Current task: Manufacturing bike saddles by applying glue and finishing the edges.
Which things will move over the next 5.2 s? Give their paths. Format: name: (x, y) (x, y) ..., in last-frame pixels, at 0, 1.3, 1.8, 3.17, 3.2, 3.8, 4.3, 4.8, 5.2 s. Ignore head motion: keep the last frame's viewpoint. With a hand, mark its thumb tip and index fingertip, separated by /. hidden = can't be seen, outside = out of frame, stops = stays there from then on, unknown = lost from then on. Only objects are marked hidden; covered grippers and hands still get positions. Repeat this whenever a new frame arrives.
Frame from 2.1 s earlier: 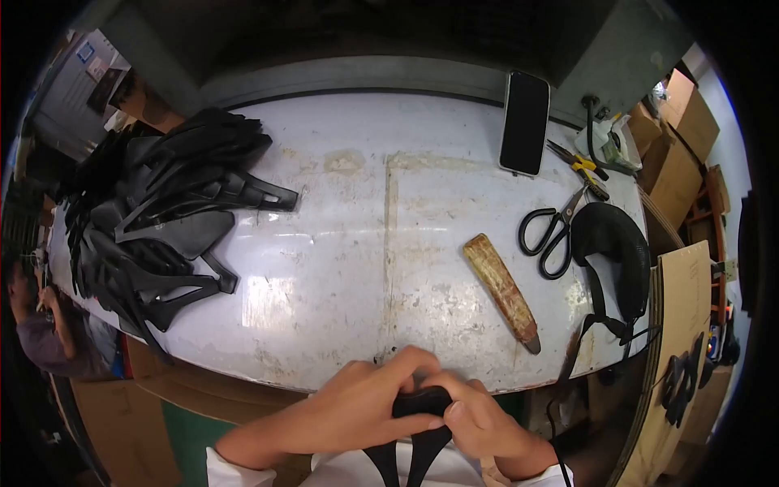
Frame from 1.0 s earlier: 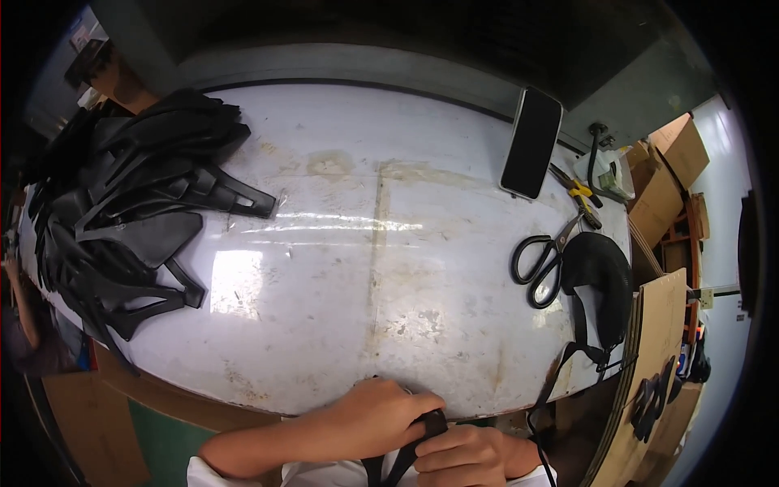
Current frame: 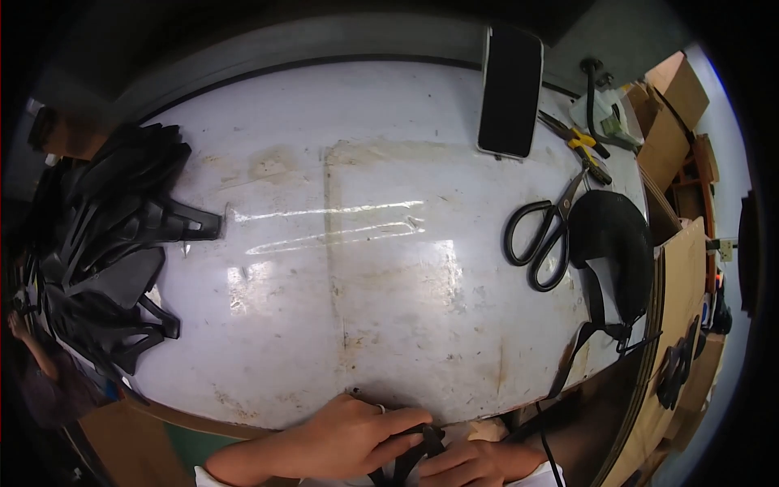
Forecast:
black saddle shell: (411, 455) (408, 456) (356, 428) (414, 451) (412, 452) (363, 437) (362, 439) (371, 428) (373, 428)
trimming knife with tape-wrapped handle: (450, 460) (473, 461) (539, 472) outside outside outside outside outside outside
left hand: (416, 442)/(432, 417) (398, 446)/(405, 429) (266, 462)/(256, 432) outside/(389, 474) outside/(375, 479) outside/(365, 457) outside/(373, 459) (351, 478)/(372, 450) (341, 475)/(367, 449)
right hand: outside outside (497, 463)/(501, 433) outside outside outside outside outside outside

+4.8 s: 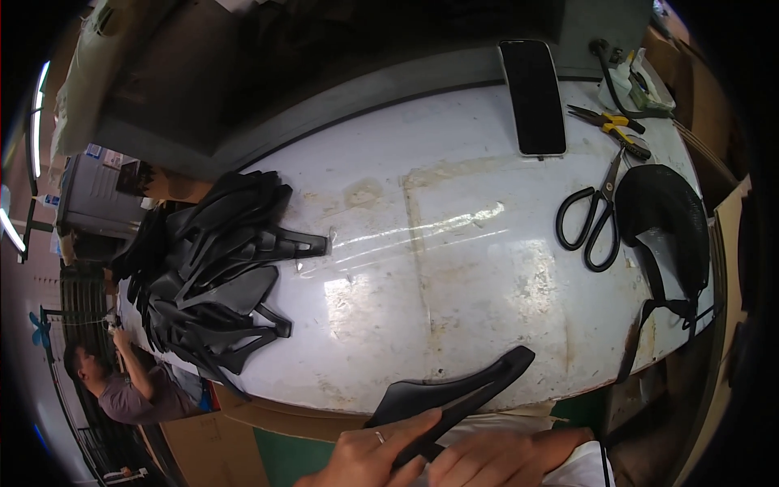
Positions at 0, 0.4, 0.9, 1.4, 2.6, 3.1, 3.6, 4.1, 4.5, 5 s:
black saddle shell: (444, 399) (446, 398) (440, 399) (472, 393) (432, 404) (398, 421) (398, 419) (395, 418) (395, 425) (400, 419)
trimming knife with tape-wrapped handle: (450, 465) (451, 462) (470, 443) (505, 429) (582, 475) (538, 452) (523, 457) (522, 433) (494, 471) (535, 450)
left hand: (422, 447)/(444, 419) (414, 442)/(438, 415) (403, 440)/(419, 408) (454, 412)/(452, 386) (498, 416)/(452, 421) (414, 445)/(360, 436) (399, 444)/(350, 435) (394, 457)/(361, 436) (396, 449)/(366, 440) (391, 452)/(363, 429)
right hand: outside outside outside/(470, 486) (481, 472)/(488, 464) (556, 480)/(542, 466) (464, 448)/(470, 423) (443, 444)/(490, 412) (442, 430)/(509, 373) (454, 460)/(463, 444) (472, 444)/(478, 424)

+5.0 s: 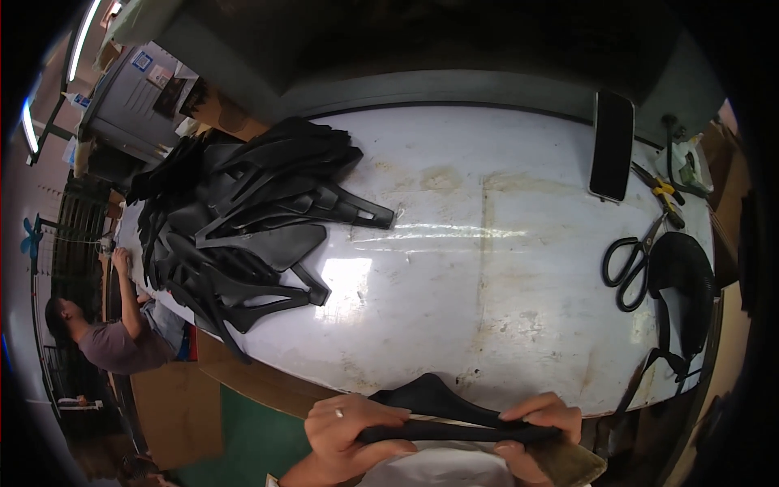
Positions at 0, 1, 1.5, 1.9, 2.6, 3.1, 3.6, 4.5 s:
black saddle shell: (436, 412) (504, 425) (506, 432) (506, 430) (499, 446) (512, 435) (520, 439) (520, 442)
trimming knife with tape-wrapped handle: (557, 457) (506, 447) (512, 447) (523, 456) (538, 472) (530, 462) (558, 443) (554, 455)
left hand: (417, 445)/(394, 417) (488, 432)/(499, 402) (489, 434)/(496, 411) (487, 428)/(496, 409) (478, 421)/(478, 419) (503, 441)/(508, 413) (509, 454)/(497, 441) (501, 466)/(484, 451)
right hand: (500, 445)/(510, 426) outside outside outside outside outside outside/(538, 483) outside

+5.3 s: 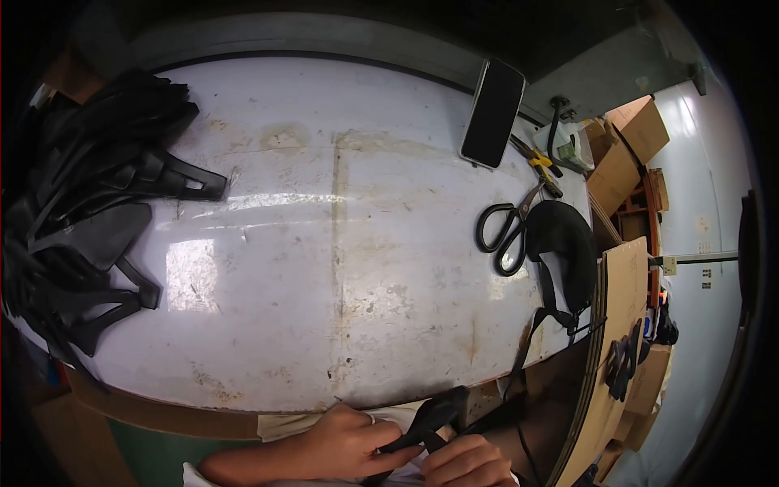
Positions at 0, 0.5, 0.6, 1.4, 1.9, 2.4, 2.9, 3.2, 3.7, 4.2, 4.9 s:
trimming knife with tape-wrapped handle: (450, 460) (437, 467) (432, 466) (427, 475) (471, 462) (520, 421) (500, 447) (507, 435) (438, 475) (444, 476) (456, 474)
left hand: (412, 453)/(378, 451) (409, 453)/(379, 448) (405, 453)/(377, 445) (408, 450)/(395, 441) (416, 450)/(412, 434) (411, 473)/(410, 431) (429, 471)/(429, 424) (433, 466)/(430, 415) (403, 460)/(396, 427) (411, 464)/(416, 416) (419, 461)/(412, 420)
right hand: outside outside outside outside outside (448, 455)/(460, 408) (433, 463)/(456, 423) (443, 466)/(456, 405) outside outside outside

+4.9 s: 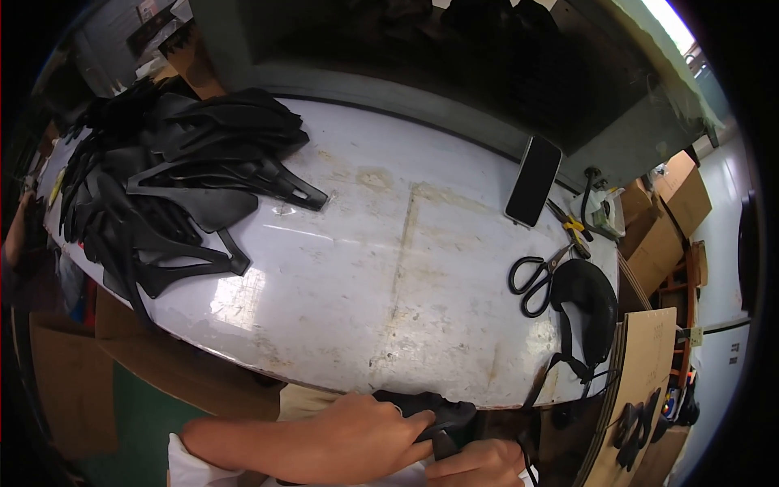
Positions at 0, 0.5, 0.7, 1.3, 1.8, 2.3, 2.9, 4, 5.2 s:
black saddle shell: (436, 415) (431, 413) (433, 412) (403, 428) (412, 427) (423, 419) (444, 396) (445, 405) (472, 376)
trimming knife with tape-wrapped handle: (456, 460) (464, 459) (456, 454) (457, 460) (424, 475) (431, 471) (424, 477) (492, 444) (420, 482)
left hand: (427, 448)/(429, 416) (428, 450)/(429, 415) (427, 449)/(427, 414) outside/(351, 447) outside/(369, 456) (370, 482)/(384, 442) (391, 463)/(408, 425) (386, 461)/(406, 424) (429, 453)/(442, 392)
right hand: outside outside outside outside outside outside outside outside/(490, 481) outside

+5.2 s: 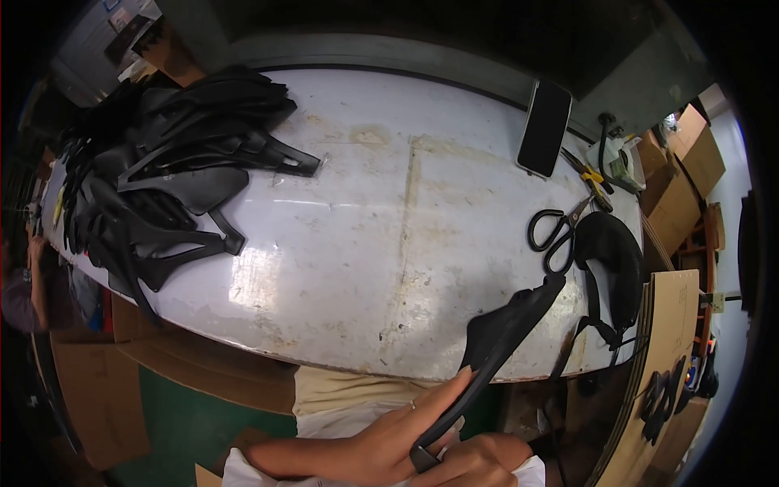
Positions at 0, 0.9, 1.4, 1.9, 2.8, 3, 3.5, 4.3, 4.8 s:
black saddle shell: (493, 347) (412, 396) (417, 403) (409, 406) (385, 410) (385, 407) (393, 404) (382, 380) (383, 346)
trimming knife with tape-wrapped handle: (438, 470) (447, 413) (444, 373) (458, 356) (472, 339) (485, 366) (524, 377) (527, 247) (527, 247)
left hand: (449, 436)/(461, 367) (436, 401)/(443, 376) (438, 405)/(446, 384) (428, 405)/(437, 394) (400, 406)/(416, 392) (407, 407)/(417, 394) (418, 396)/(428, 391) (235, 396)/(292, 382) (436, 391)/(379, 321)
right hand: outside outside (487, 482)/(459, 474) (472, 479)/(468, 465) (488, 467)/(469, 455) outside/(485, 471) (488, 454)/(494, 441) (422, 413)/(425, 388) (432, 387)/(442, 364)

